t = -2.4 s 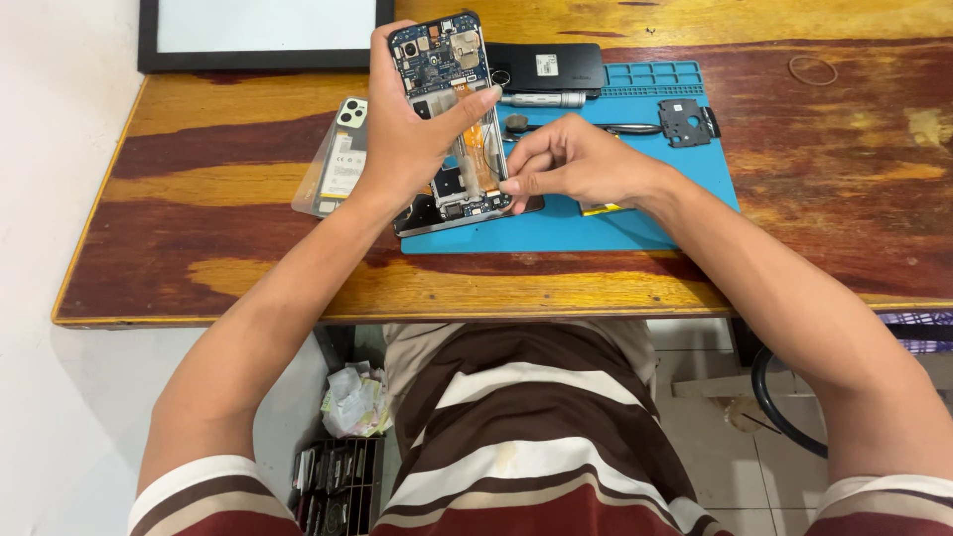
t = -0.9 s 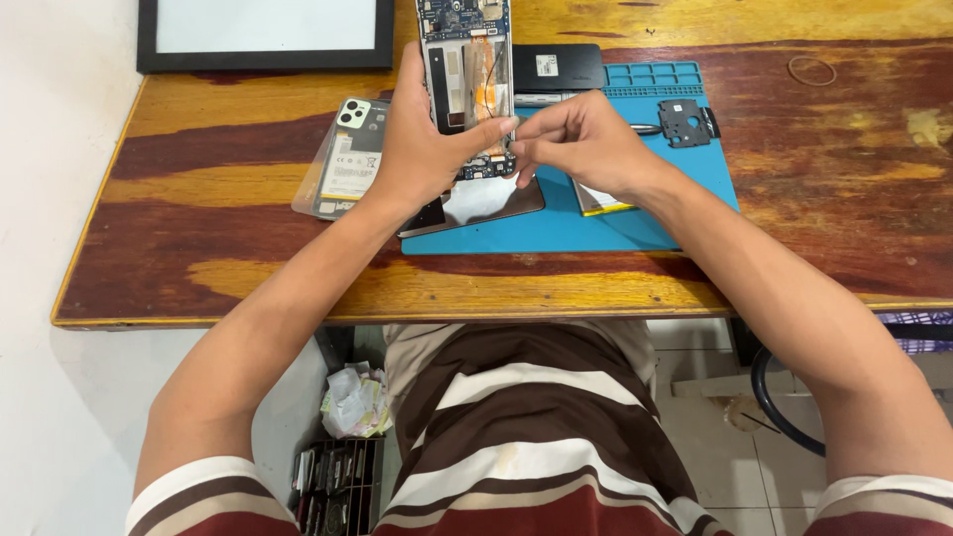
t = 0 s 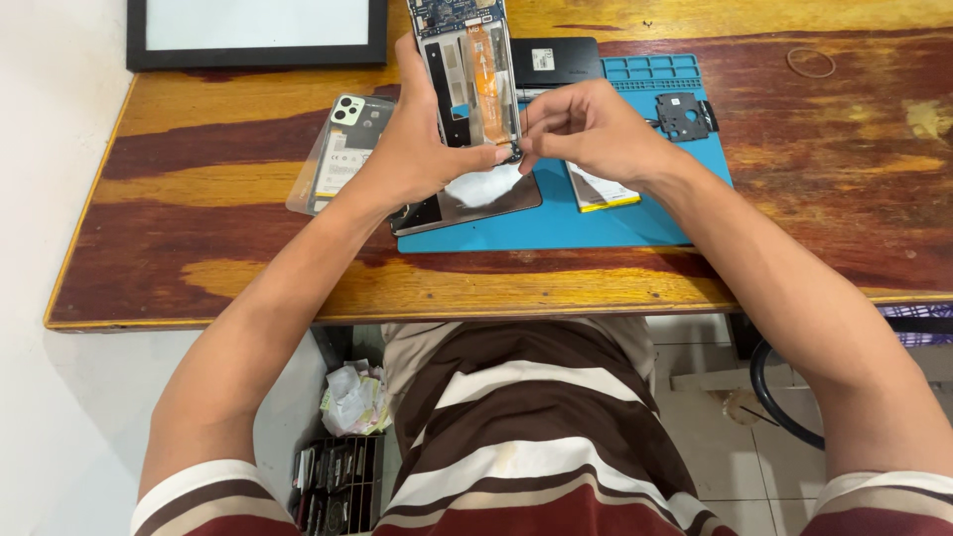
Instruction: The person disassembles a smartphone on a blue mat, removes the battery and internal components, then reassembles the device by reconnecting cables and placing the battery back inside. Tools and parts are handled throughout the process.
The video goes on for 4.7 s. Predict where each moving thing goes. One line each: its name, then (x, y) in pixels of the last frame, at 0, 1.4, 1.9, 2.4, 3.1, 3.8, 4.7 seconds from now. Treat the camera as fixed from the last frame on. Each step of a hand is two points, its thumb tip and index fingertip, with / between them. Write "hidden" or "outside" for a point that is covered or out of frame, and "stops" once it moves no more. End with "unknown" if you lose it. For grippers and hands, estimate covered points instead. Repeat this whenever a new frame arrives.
open phone chassis with circuit board: (468, 71) (471, 69) (461, 52) (457, 54) (461, 55) stops
left hand: (507, 153)/(443, 30) (504, 161)/(443, 22) (503, 137)/(450, 23) (501, 126)/(440, 20) (506, 132)/(442, 19) stops
right hand: (529, 145)/(516, 140) (526, 153)/(528, 138) (526, 134)/(516, 104) (529, 113)/(527, 112) (527, 115)/(524, 117) stops

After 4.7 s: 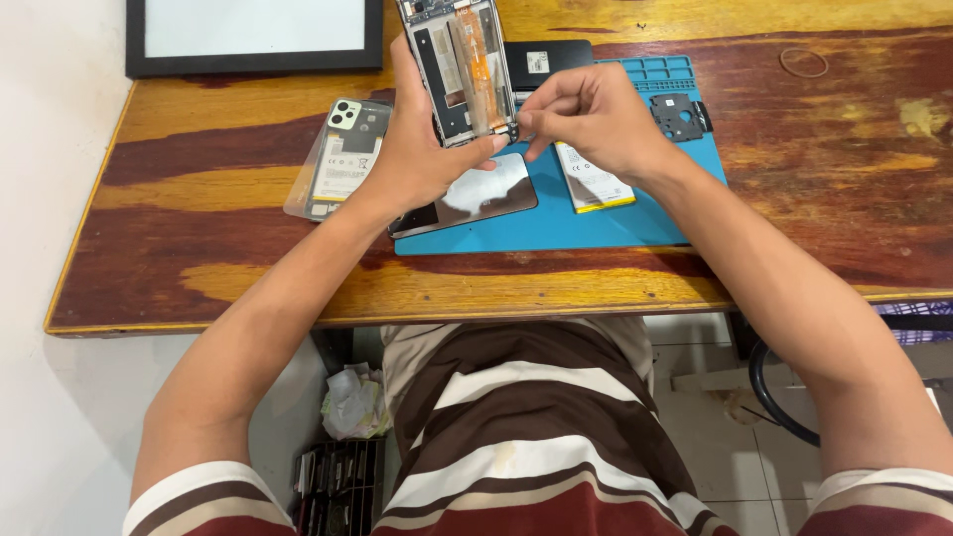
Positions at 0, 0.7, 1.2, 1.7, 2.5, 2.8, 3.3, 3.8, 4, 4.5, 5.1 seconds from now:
open phone chassis with circuit board: (459, 63) (452, 62) (452, 58) (454, 62) (455, 60) (458, 60) (458, 65) (453, 66) (453, 66) (467, 73) (484, 89)
left hand: (500, 137)/(432, 21) (499, 134)/(426, 19) (495, 133)/(426, 15) (501, 139)/(432, 22) (495, 141)/(436, 22) (499, 141)/(435, 27) (499, 137)/(443, 23) (500, 117)/(441, 24) (500, 117)/(443, 26) (509, 128)/(455, 30) (515, 152)/(474, 43)
right hand: (525, 117)/(523, 121) (523, 118)/(518, 115) (517, 119)/(515, 121) (524, 122)/(518, 116) (526, 122)/(519, 121) (524, 123)/(519, 122) (524, 130)/(522, 128) (511, 135)/(510, 135) (513, 135)/(509, 134) (520, 115)/(511, 112) (535, 115)/(524, 112)

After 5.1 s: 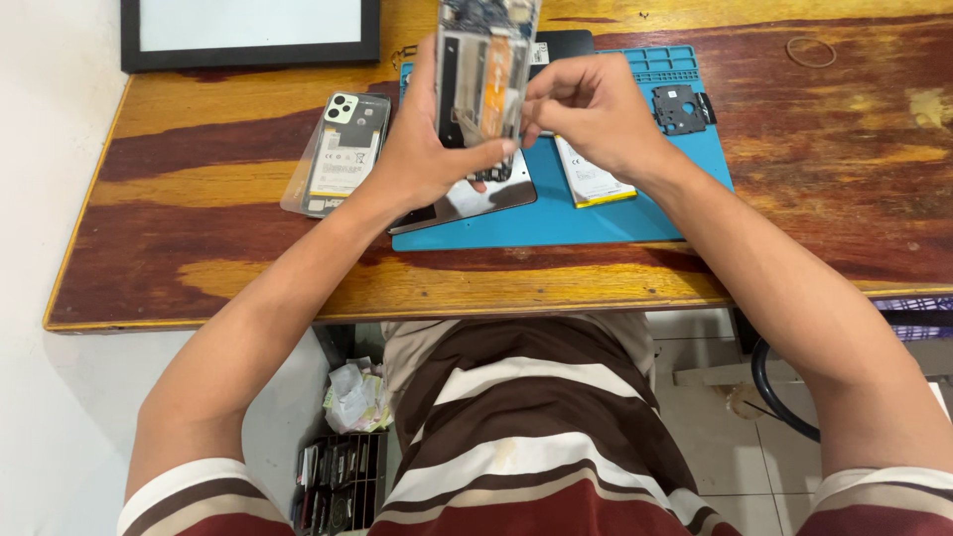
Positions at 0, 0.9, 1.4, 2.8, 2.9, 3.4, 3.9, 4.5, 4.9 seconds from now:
open phone chassis with circuit board: (481, 83) (502, 98) (499, 98) (497, 94) (496, 97) (435, 40) (403, 27) (397, 46) (408, 45)
phone display panel with flex cable: (465, 198) (465, 198) (465, 198) (465, 198) (465, 198) (465, 198) (434, 208) (460, 206) (485, 204)
left hand: (513, 148)/(470, 36) (517, 176)/(496, 49) (518, 172)/(494, 57) (519, 167)/(493, 58) (517, 169)/(491, 55) (451, 89)/(431, 1) (398, 39)/(405, 1) (440, 79)/(380, 36) (439, 83)/outside
right hand: (534, 110)/(523, 106) (566, 72)/(553, 92) (565, 52)/(549, 67) (554, 67)/(549, 50) (550, 70)/(547, 53) (516, 130)/(518, 99) (508, 215)/(507, 153) (531, 238)/(530, 175) (528, 243)/(522, 167)

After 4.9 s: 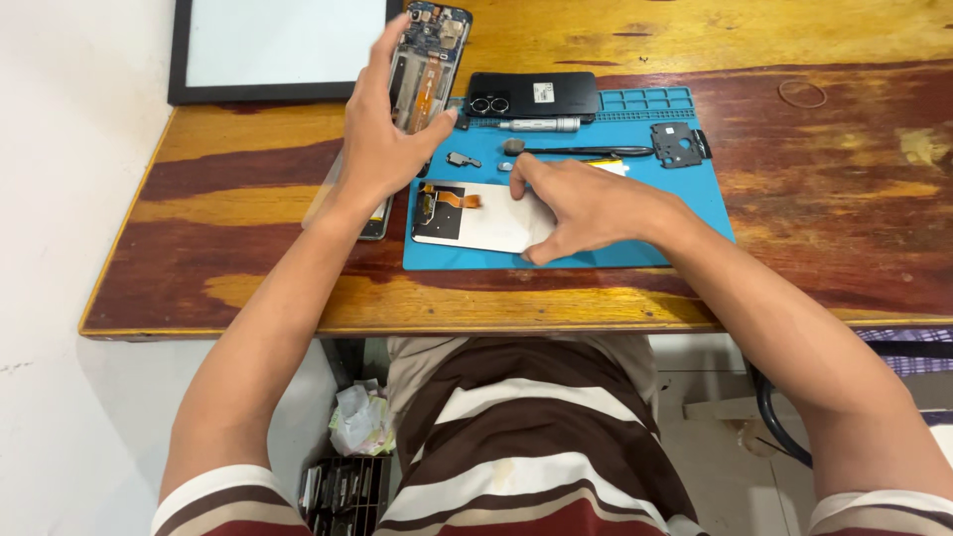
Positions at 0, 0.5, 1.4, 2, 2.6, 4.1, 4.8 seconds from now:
open phone chassis with circuit board: (424, 82) (432, 67) (477, 108) (487, 124) (508, 141) (493, 119) (498, 122)
phone display panel with flex cable: (482, 217) (504, 190) (521, 166) (517, 163) (532, 160) (520, 170) (511, 164)
left hand: (452, 114)/(404, 23) (452, 99)/(442, 39) (467, 134)/(480, 69) (487, 163)/(501, 92) (505, 191)/(527, 127) (488, 131)/(503, 91) (492, 141)/(507, 85)
right hand: (533, 262)/(528, 191) (528, 220)/(528, 171) (522, 188)/(530, 144) (521, 192)/(538, 115) (533, 172)/(544, 105) (561, 117)/(546, 59) (557, 104)/(544, 95)

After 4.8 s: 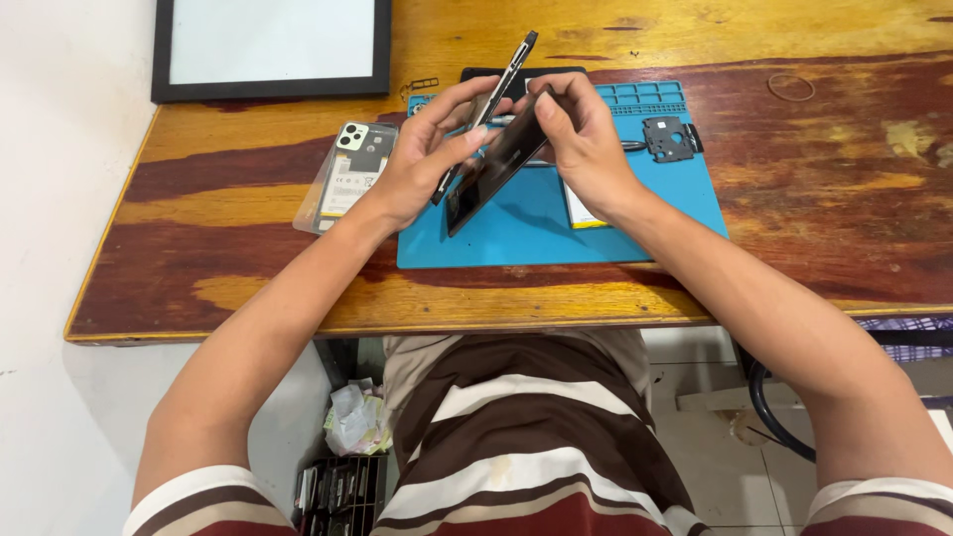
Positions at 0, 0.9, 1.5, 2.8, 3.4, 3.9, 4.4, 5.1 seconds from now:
open phone chassis with circuit board: (485, 119) (505, 147) stops
left hand: (480, 138)/(494, 82) (505, 202)/(500, 81) (524, 212)/(505, 78) (503, 146)/(497, 151) (508, 152)/(498, 150) (511, 151)/(489, 149) (512, 152)/(492, 146) (502, 145)/(497, 145)
right hand: (545, 101)/(531, 92) (544, 114)/(545, 93) (551, 88)/(557, 81) (517, 129)/(517, 58) (520, 126)/(520, 65) (520, 123)/(523, 64) (522, 121)/(521, 63) (534, 109)/(526, 64)

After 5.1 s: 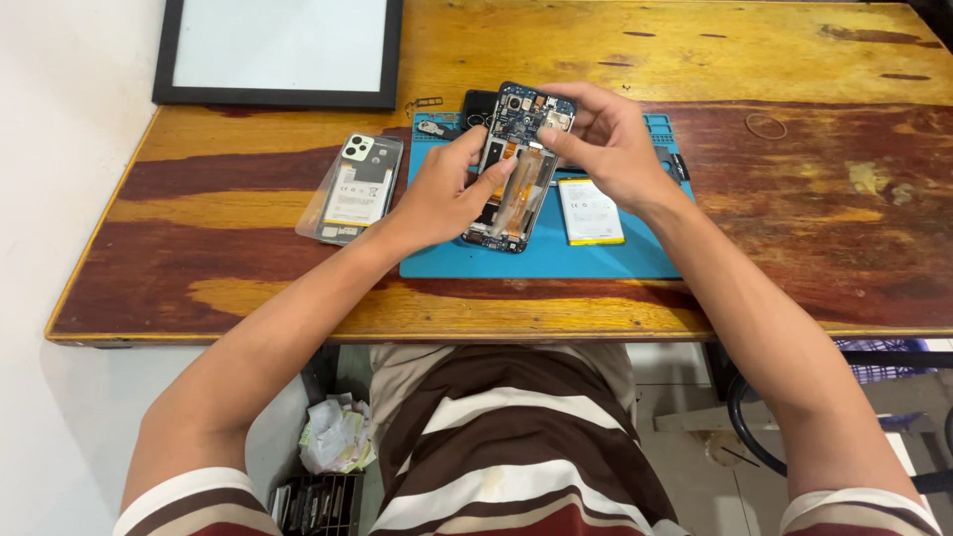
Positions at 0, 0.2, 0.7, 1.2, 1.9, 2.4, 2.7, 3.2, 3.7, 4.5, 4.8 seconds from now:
open phone chassis with circuit board: (518, 168) (519, 168) (531, 158) (529, 159) (506, 150) (497, 142) (516, 152) (515, 148) (510, 140) (499, 159) (502, 158)
white battery with yellow edges: (590, 211) (590, 211) (590, 211) (590, 211) (590, 211) (574, 151) (526, 168) (514, 168) (507, 165) (494, 185) (496, 185)
left hand: (513, 165)/(507, 164) (513, 163)/(507, 163) (538, 213)/(494, 98) (501, 163)/(509, 114) (483, 153)/(487, 119) (473, 153)/(474, 126) (490, 161)/(496, 128) (507, 174)/(493, 125) (502, 160)/(496, 128) (510, 163)/(508, 139) (512, 164)/(510, 139)
right hand: (543, 134)/(537, 93) (538, 144)/(538, 97) (548, 129)/(552, 87) (543, 131)/(551, 91) (563, 219)/(616, 169) (570, 123)/(579, 113) (537, 136)/(547, 131) (515, 151)/(551, 122) (520, 161)/(516, 148) (527, 143)/(520, 177) (529, 148)/(518, 170)

